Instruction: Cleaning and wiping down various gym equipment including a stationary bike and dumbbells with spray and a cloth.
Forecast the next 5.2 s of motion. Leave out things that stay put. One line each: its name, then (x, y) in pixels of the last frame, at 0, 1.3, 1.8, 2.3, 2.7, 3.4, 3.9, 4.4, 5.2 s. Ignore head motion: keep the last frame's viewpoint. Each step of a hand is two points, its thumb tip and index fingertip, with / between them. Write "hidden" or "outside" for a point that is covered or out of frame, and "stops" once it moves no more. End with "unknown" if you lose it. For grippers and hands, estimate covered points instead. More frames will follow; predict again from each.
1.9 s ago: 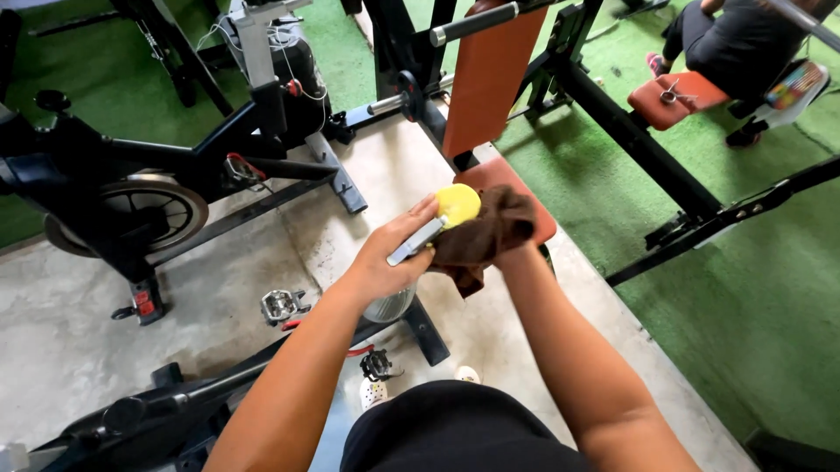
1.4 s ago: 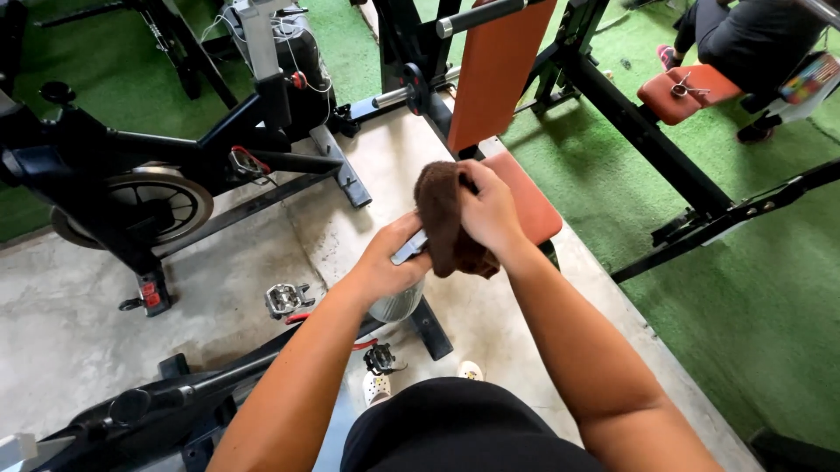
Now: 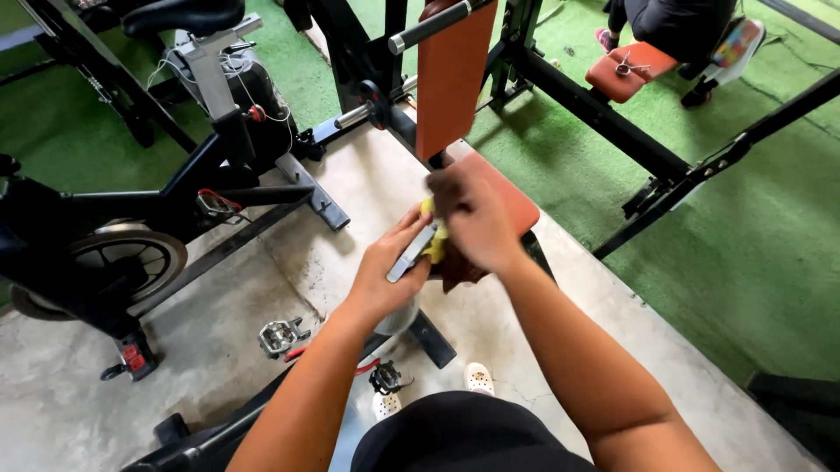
yellow dumbbell: (433, 229) (443, 233) (444, 259) (451, 260) (427, 231) (441, 231) (453, 231) (457, 236) (420, 214)
gray spray bottle: (400, 295) (408, 301) (401, 336) (404, 337) (393, 297) (419, 300) (431, 309) (435, 300) (406, 298)
brown cloth: (455, 223) (471, 243) (470, 274) (484, 238) (466, 235) (463, 195) (459, 200) (453, 215) (436, 224)
left hand: (420, 259)/(429, 213) (428, 267)/(431, 216) (425, 301)/(434, 252) (435, 309)/(437, 263) (421, 260)/(424, 217) (444, 270)/(446, 225) (451, 282)/(449, 219) (454, 273)/(448, 208) (414, 263)/(415, 205)
right hand: (444, 202)/(433, 183) (481, 216)/(470, 205) (428, 276)/(424, 256) (441, 263)/(447, 230) (424, 239)/(437, 232) (453, 211)/(443, 188) (461, 185)/(449, 181) (459, 201)/(450, 189) (437, 219)/(441, 186)

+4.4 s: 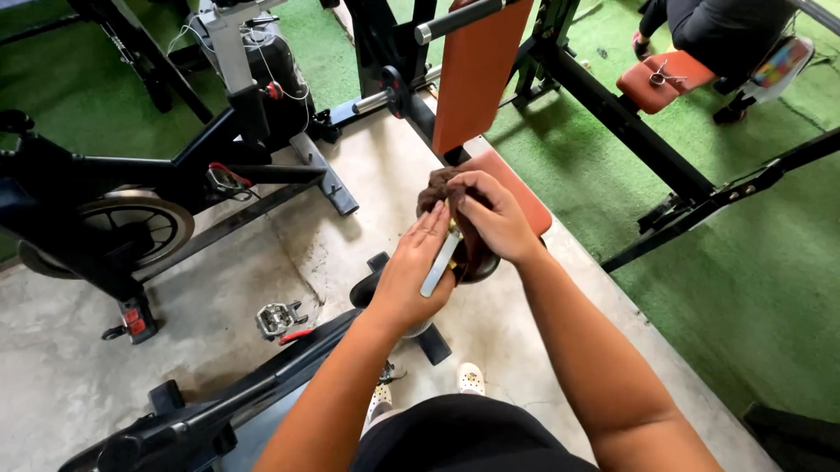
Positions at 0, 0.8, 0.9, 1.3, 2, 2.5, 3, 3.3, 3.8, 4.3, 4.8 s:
yellow dumbbell: (454, 236) (419, 209) (422, 211) (437, 219) (438, 229) (438, 224) (428, 237) (428, 236) (423, 229) (434, 234) (449, 234)
gray spray bottle: (424, 300) (394, 295) (393, 292) (398, 293) (393, 289) (390, 289) (386, 291) (386, 289) (431, 287) (411, 294) (413, 292)
brown cloth: (453, 214) (435, 221) (436, 225) (441, 241) (491, 223) (437, 258) (450, 249) (472, 223) (443, 215) (445, 198) (476, 203)
left hand: (447, 274)/(447, 206) (406, 259)/(413, 200) (406, 259)/(412, 201) (416, 264)/(431, 208) (414, 261)/(428, 209) (415, 268)/(428, 211) (408, 274)/(438, 227) (406, 270)/(437, 224) (433, 270)/(404, 198) (419, 269)/(423, 221) (430, 266)/(425, 201)
right hand: (461, 199)/(453, 186) (437, 215)/(444, 182) (428, 247)/(440, 196) (433, 246)/(440, 198) (534, 197)/(509, 189) (419, 236)/(428, 204) (427, 227)/(409, 221) (474, 209)/(448, 195) (437, 207)/(425, 194) (472, 163)/(441, 171) (495, 176)/(452, 177)

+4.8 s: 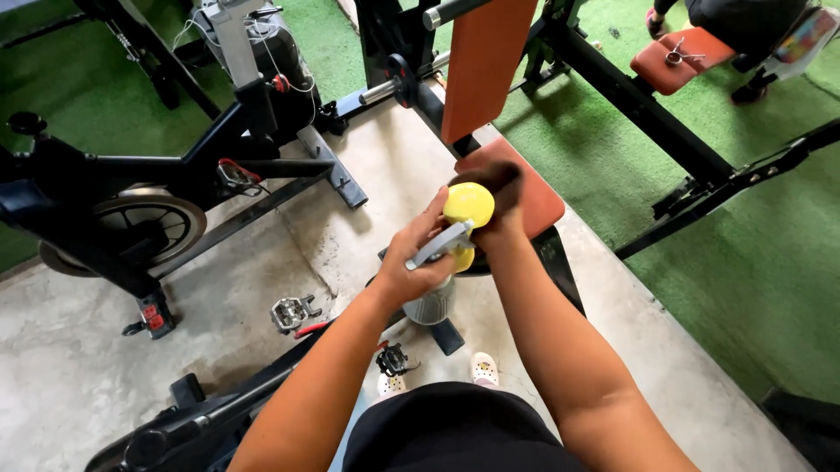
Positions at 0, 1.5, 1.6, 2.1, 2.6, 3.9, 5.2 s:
yellow dumbbell: (466, 223) (463, 223) (460, 221) (484, 245) (527, 219) outside outside
gray spray bottle: (432, 282) (425, 274) (425, 274) (431, 310) (448, 351) outside outside
brown cloth: (492, 190) (499, 202) (501, 218) (448, 212) (453, 230) outside outside
left hand: (448, 256)/(442, 190) (441, 248)/(448, 191) (439, 238)/(439, 182) (451, 285)/(475, 240) (443, 318)/(393, 261) outside outside
right hand: (512, 162)/(467, 164) (533, 175)/(508, 170) (532, 191)/(504, 180) (447, 261)/(467, 220) (489, 243)/(498, 238) outside outside

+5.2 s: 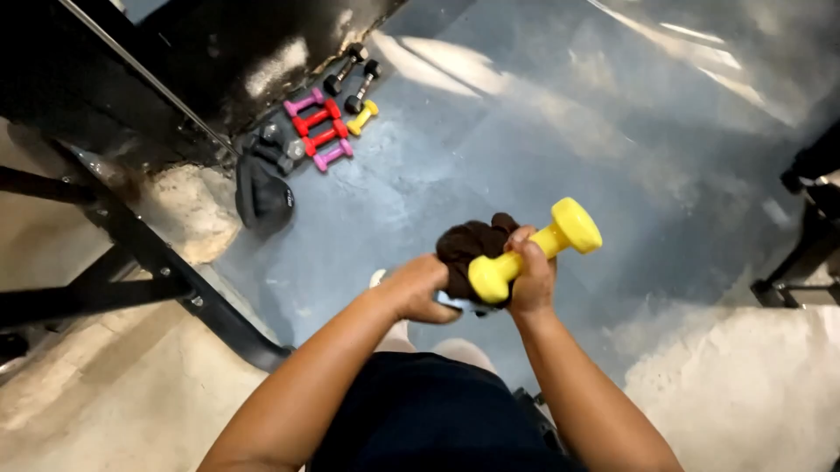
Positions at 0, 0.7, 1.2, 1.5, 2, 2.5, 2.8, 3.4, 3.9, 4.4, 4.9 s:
yellow dumbbell: (535, 249) (454, 107) (423, 125) (398, 141) (382, 138) (376, 127) (376, 127) hidden hidden hidden hidden
gray spray bottle: (457, 304) (411, 149) (389, 140) (379, 162) (376, 185) (374, 152) (436, 116) (664, 41) (808, 67) outside outside
brown cloth: (472, 252) (413, 132) (390, 136) (376, 151) (370, 168) (384, 141) (454, 113) (689, 51) (807, 165) outside outside
left hand: (455, 315)/(461, 300) (414, 155)/(413, 155) (387, 124)/(379, 127) (380, 151)/(374, 152) (376, 175)/(372, 177) (377, 146)/(369, 140) (438, 114)/(429, 95) (666, 24)/(679, 21) (824, 62)/outside outside outside
right hand: (520, 245)/(512, 242) (443, 108)/(444, 115) (413, 127)/(414, 136) (393, 146)/(396, 154) (376, 145)/(384, 153) (402, 150)/(400, 144) (468, 136)/(475, 121) (662, 67)/(681, 53) outside/(829, 174) outside outside

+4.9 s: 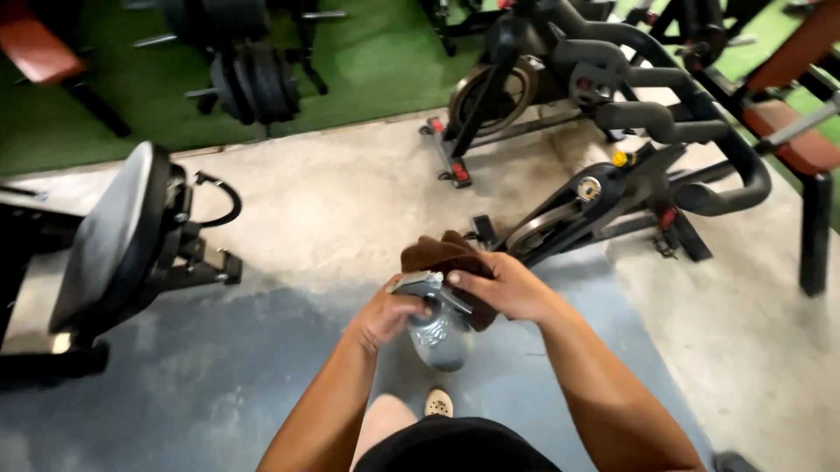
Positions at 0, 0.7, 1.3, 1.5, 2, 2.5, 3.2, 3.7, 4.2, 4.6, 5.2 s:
gray spray bottle: (437, 324) (426, 169) (466, 192) (478, 166) (437, 188) (397, 103) outside outside outside outside outside
brown cloth: (453, 269) (477, 156) (536, 149) (543, 173) (493, 164) (437, 55) outside outside outside outside outside
left hand: (422, 311)/(439, 285) (424, 157)/(459, 140) (470, 177)/(503, 174) (484, 153)/(515, 146) (447, 166)/(452, 170) (390, 84)/(397, 77) outside outside outside outside outside
right hand: (453, 278)/(444, 272) (521, 142)/(511, 158) (525, 148)/(550, 121) (560, 182)/(578, 163) (529, 115)/(518, 120) (446, 62)/(455, 22) outside outside outside outside outside

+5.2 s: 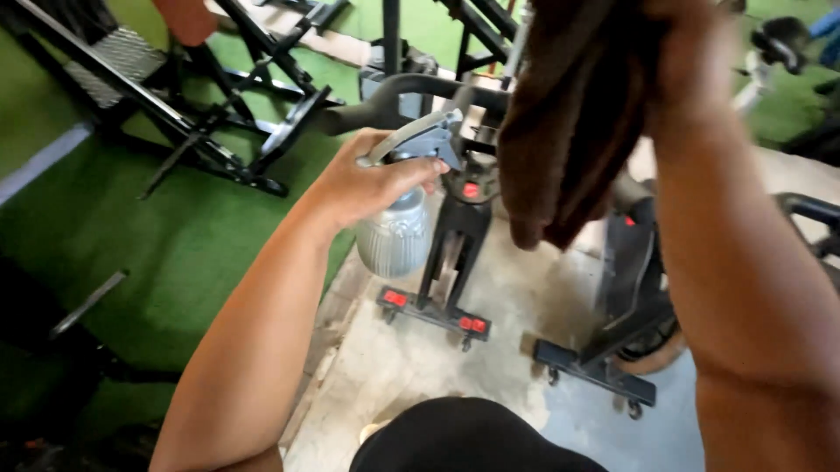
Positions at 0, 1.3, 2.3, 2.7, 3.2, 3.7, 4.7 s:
gray spray bottle: (398, 206) (450, 192) (469, 180) (440, 185) (431, 214) (437, 222) (430, 80)
brown cloth: (577, 118) (546, 145) (545, 152) (531, 150) (542, 116) (526, 186) (581, 151)
left hand: (436, 167)/(437, 169) (501, 149)/(515, 137) (515, 163)/(498, 154) (491, 151)/(480, 154) (467, 186)/(488, 174) (469, 203)/(480, 182) (454, 31)/(485, 10)
right hand: outside/(654, 8) (563, 121)/(552, 111) (554, 139)/(536, 132) (524, 146)/(520, 134) (543, 129)/(545, 98) (524, 197)/(529, 155) (574, 146)/(576, 129)

